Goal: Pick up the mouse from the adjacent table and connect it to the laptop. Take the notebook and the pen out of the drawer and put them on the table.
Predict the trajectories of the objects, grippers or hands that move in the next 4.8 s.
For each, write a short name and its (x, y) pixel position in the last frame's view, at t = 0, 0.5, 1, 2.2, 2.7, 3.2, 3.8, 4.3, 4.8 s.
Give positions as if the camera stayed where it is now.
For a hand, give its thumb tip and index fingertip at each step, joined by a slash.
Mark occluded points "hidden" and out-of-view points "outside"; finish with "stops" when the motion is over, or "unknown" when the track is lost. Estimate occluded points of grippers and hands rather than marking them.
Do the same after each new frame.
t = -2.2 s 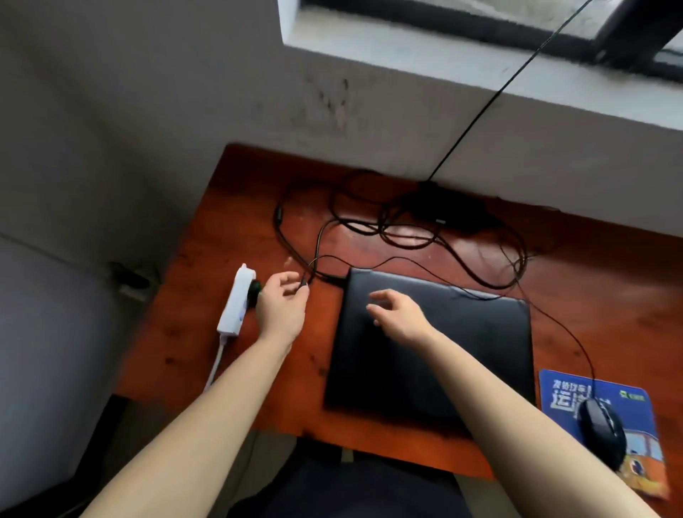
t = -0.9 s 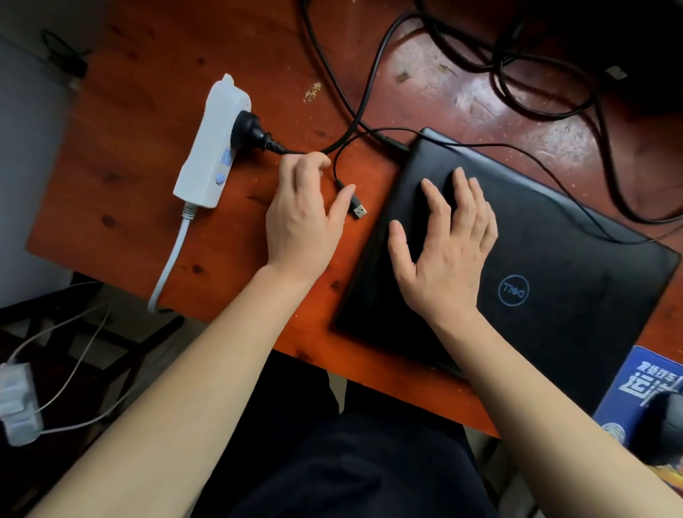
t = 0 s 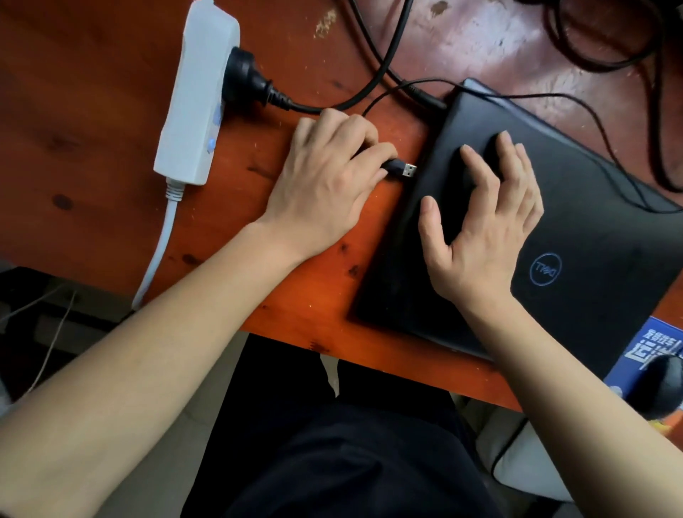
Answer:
black mouse cable with USB plug: (399, 168) (396, 172) (388, 191) (384, 222) (386, 220) (390, 225) (399, 253) (399, 253) hidden
left hand: (381, 165)/(382, 148) (381, 171)/(383, 159) (374, 183)/(380, 172) (374, 214)/(379, 199) (378, 215)/(383, 197) (377, 236)/(387, 204) unknown
right hand: (434, 195)/(473, 151) (435, 196)/(474, 153) (434, 197)/(471, 152) (432, 197)/(469, 151) (434, 197)/(471, 151) (433, 201)/(470, 154) outside unknown

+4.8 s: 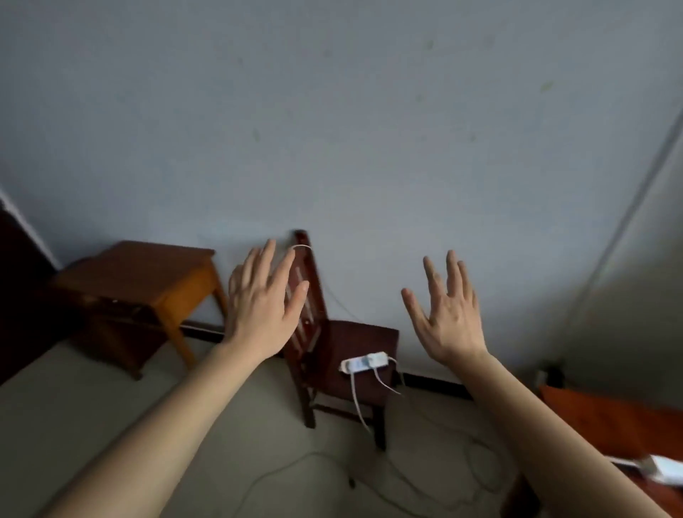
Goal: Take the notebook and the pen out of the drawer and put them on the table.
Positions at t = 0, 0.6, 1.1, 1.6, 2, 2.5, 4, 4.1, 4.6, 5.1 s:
wooden drawer: hidden hidden hidden hidden hidden hidden (41, 303) (41, 303) (62, 314) (52, 308)
left hand: (303, 284)/(289, 256) (2, 273)/outside outside outside outside outside (26, 291)/(23, 291) (32, 302)/(24, 291) (47, 322)/(48, 314) (43, 313)/(47, 313)
right hand: (408, 291)/(431, 257) (90, 254)/(106, 225) (25, 221)/(35, 207) outside outside outside (52, 319)/(65, 320) (56, 326)/(72, 324) (79, 331)/(99, 327) (74, 323)/(95, 319)

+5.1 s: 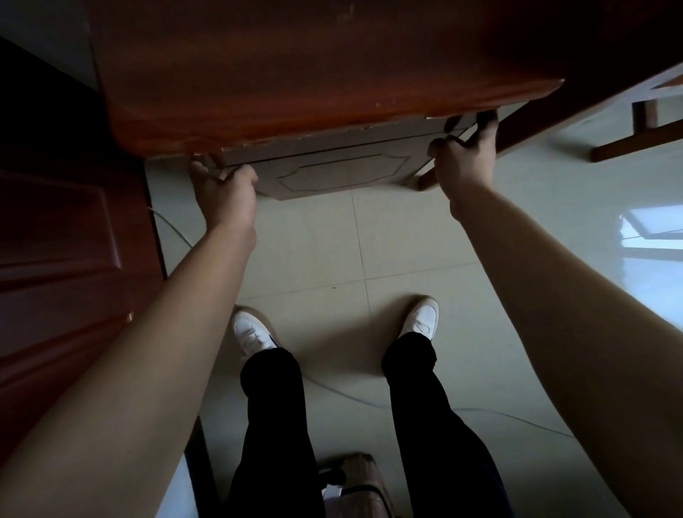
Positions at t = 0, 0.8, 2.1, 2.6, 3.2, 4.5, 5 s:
wooden drawer: (341, 144) (351, 205) (341, 207) stops
gray ring-bound notebook: hidden (340, 180) (340, 180) (342, 184) (336, 234) (253, 14) outside
pen with black grip: hidden hidden hidden hidden hidden (345, 221) outside
left hand: (250, 176)/(222, 167) (253, 266)/(239, 253) (278, 193)/(223, 167) (292, 172)/(268, 183) (222, 231)/(254, 256) (212, 51)/(161, 46) (209, 44)/(146, 42)
right hand: (435, 155)/(468, 111) (427, 241)/(456, 214) (398, 192)/(446, 151) (405, 196)/(431, 167) (446, 206)/(429, 237) (352, 223)/(358, 203) (384, 20)/outside

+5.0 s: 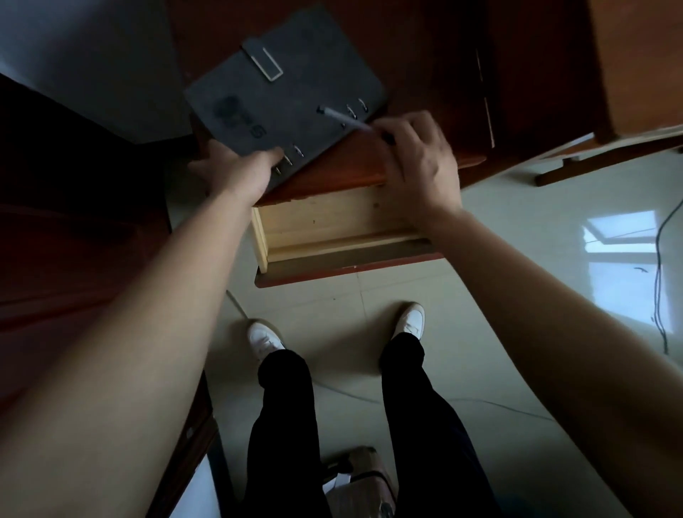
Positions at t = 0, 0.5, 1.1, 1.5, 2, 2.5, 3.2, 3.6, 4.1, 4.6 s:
wooden drawer: (357, 235) (357, 235) (354, 235) (363, 217) (346, 191) (333, 195) hidden hidden hidden hidden
gray ring-bound notebook: (285, 96) (282, 97) (280, 107) (280, 107) (280, 107) (280, 107) (278, 160) (269, 195) (311, 157) outside
pen with black grip: (357, 124) (307, 96) (307, 96) (307, 96) (307, 96) (307, 96) (308, 187) (359, 152) (530, 160) outside
left hand: (277, 146)/(231, 141) (269, 155)/(229, 148) (300, 263)/(295, 282) (311, 228)/(308, 232) (276, 181)/(293, 186) (269, 142)/(279, 179) (236, 181)/(270, 187) (206, 202)/(233, 205) (106, 23)/(233, 89) unknown
right hand: (382, 142)/(382, 126) (340, 120)/(320, 73) (403, 254)/(412, 263) (411, 245)/(412, 225) (399, 196)/(404, 180) (311, 106)/(315, 61) (317, 199)/(333, 200) (367, 165)/(370, 175) (535, 107)/(467, 127) outside

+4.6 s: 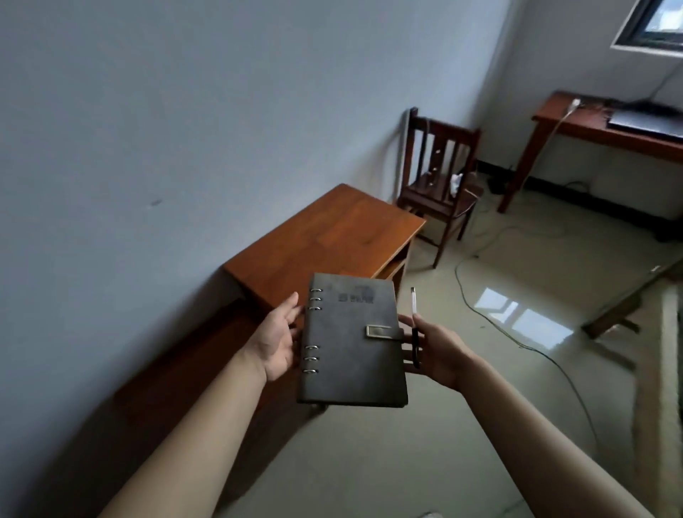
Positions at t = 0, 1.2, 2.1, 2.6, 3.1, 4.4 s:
gray ring-bound notebook: (353, 340) (597, 219) (672, 142) outside outside outside
pen with black grip: (415, 329) (662, 216) outside outside outside outside
left hand: (300, 295)/(322, 307) (583, 157)/(586, 181) (666, 100)/(664, 117) outside outside outside
right hand: (414, 315)/(392, 321) (667, 205)/(643, 205) outside outside outside outside

